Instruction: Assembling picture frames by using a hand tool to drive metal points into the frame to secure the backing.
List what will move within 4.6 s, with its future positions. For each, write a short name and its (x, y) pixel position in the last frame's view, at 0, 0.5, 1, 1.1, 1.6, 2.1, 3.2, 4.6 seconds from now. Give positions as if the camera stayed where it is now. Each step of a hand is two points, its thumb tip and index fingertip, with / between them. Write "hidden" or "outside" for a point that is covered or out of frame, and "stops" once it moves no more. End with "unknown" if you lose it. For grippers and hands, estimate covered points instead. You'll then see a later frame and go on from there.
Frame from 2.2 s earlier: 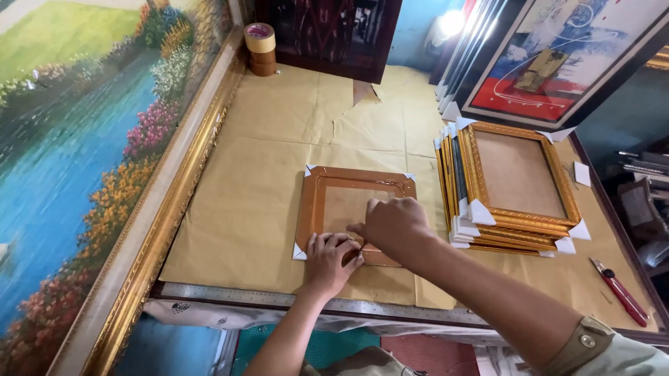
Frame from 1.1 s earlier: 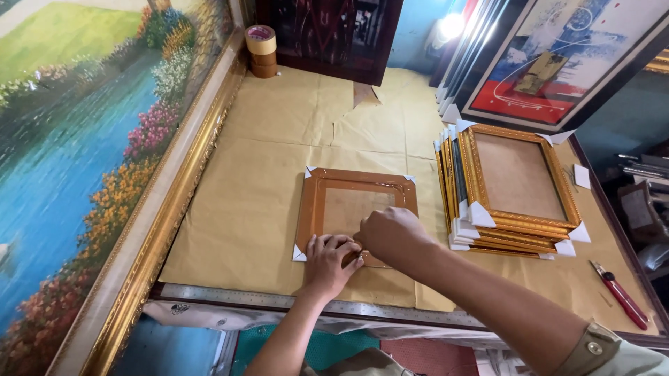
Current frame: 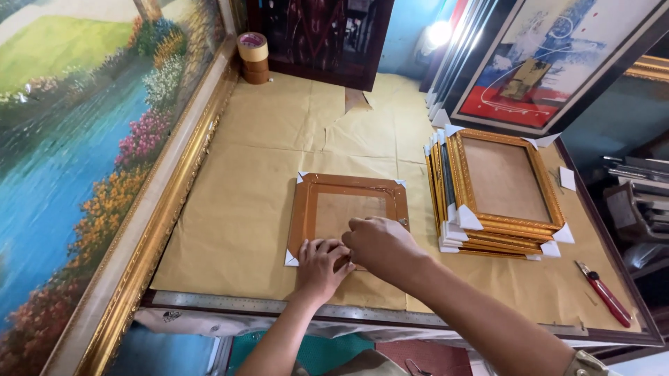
right hand: (361, 247)/(364, 254) (364, 269)/(343, 191) (358, 248)/(360, 245) (358, 249)/(359, 253) (347, 239)/(367, 236) (369, 246)/(352, 250) (342, 242)/(358, 207) (349, 254)/(359, 257)

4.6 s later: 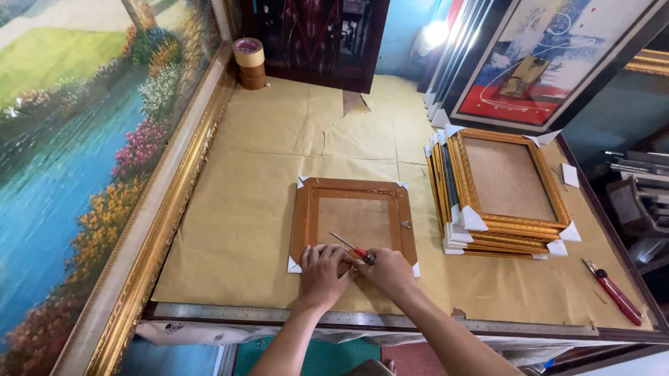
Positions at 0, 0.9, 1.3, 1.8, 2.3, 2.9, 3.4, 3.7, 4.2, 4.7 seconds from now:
brown-backed picture frame with white corners: (353, 225) (353, 225) (353, 225) (353, 225) (353, 225) (360, 225) (373, 203) (371, 215) stops
red-handled screwdriver: (356, 251) (378, 235) (478, 272) (504, 284) (563, 304) (543, 300) (448, 267) (410, 252) (412, 235) (399, 241)
small metal hanger: (353, 266) (355, 269) (354, 264) (355, 264) (424, 272) (502, 283) stops
left hand: (357, 270)/(348, 262) (358, 272)/(351, 263) (358, 269)/(354, 263) (362, 264)/(356, 264) (505, 296)/(506, 292) (431, 276)/(421, 249) (400, 269)/(413, 240) (348, 273)/(365, 264) (370, 280)/(374, 259) (368, 278)/(374, 263)
right hand: (352, 260)/(362, 263) (369, 257)/(373, 254) (471, 288)/(470, 293) (494, 295)/(491, 294) (540, 307)/(540, 318) (523, 302)/(516, 306) (438, 282)/(433, 276) (427, 285)/(425, 267) (408, 241)/(414, 224) (400, 245)/(405, 231)

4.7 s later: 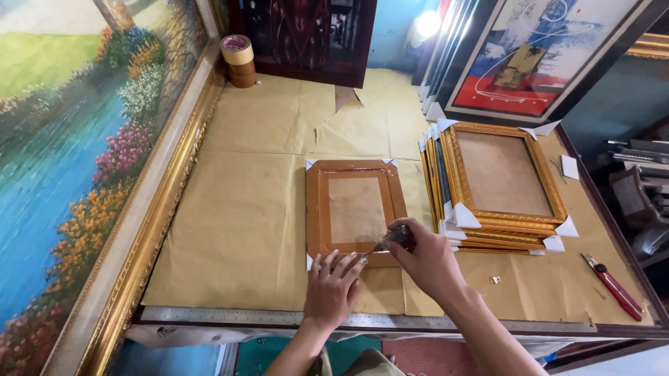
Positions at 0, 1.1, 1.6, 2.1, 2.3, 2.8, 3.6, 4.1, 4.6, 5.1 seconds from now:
red-handled screwdriver: (385, 241) (371, 250) (370, 250) (375, 248) (375, 247) (374, 245) (377, 245) (373, 243) (369, 250) (369, 247)
right hand: (386, 245)/(391, 230) (370, 251)/(384, 243) (362, 244)/(374, 203) (387, 245)/(388, 249) (379, 247)/(380, 246) (386, 237)/(385, 232) (365, 229)/(386, 198) (378, 242)/(372, 253) (348, 243)/(373, 183) (367, 246)/(369, 245)

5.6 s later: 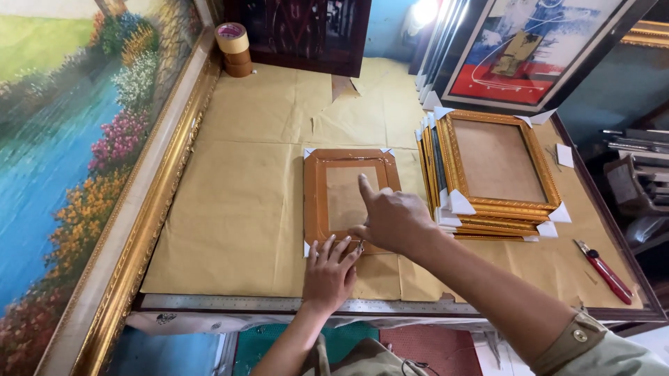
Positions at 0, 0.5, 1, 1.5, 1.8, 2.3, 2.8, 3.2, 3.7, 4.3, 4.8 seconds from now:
red-handled screwdriver: (364, 236) (367, 235) (373, 228) (372, 232) (377, 233) (378, 233) (377, 232) (375, 232) (378, 232) (374, 230) (370, 234)
right hand: (348, 232)/(361, 176) (369, 233)/(369, 231) (348, 243)/(370, 170) (373, 233)/(376, 227) (392, 227)/(373, 244) (370, 215)/(406, 231) (375, 236)/(379, 231) (391, 240)/(355, 189) (374, 215)/(397, 217) (389, 220)/(364, 233) (356, 218)/(387, 206)

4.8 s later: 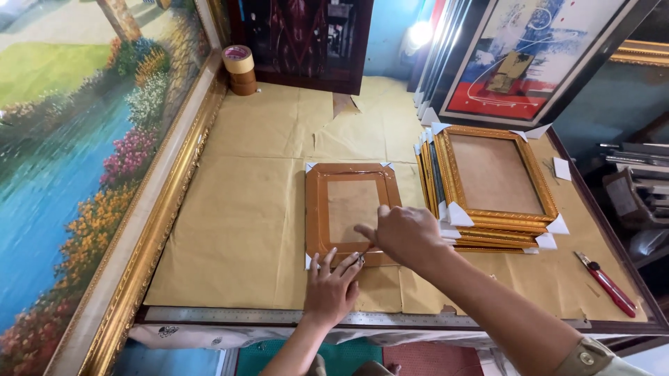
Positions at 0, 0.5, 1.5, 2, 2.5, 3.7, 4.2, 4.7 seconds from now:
right hand: (356, 230)/(387, 218) (375, 246)/(379, 239) (399, 235)/(388, 234) (393, 236)/(374, 251) (370, 225)/(403, 228) (369, 220)/(401, 235) (381, 233)/(376, 242) (347, 272)/(348, 187)

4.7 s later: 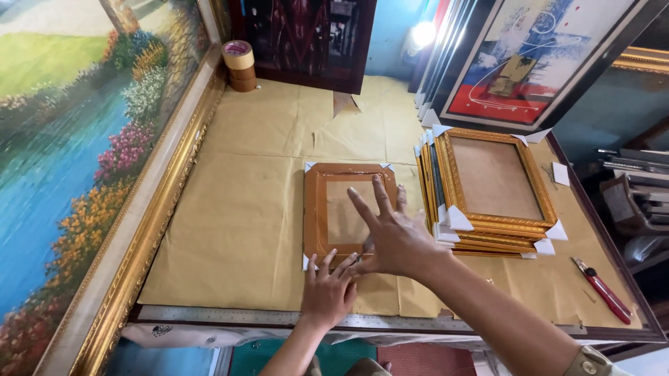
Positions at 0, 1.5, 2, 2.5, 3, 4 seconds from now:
right hand: (347, 276)/(349, 189) (397, 232)/(381, 229) (381, 239)/(366, 249) (354, 228)/(385, 221) (374, 243)/(373, 240) (400, 240)/(378, 233)

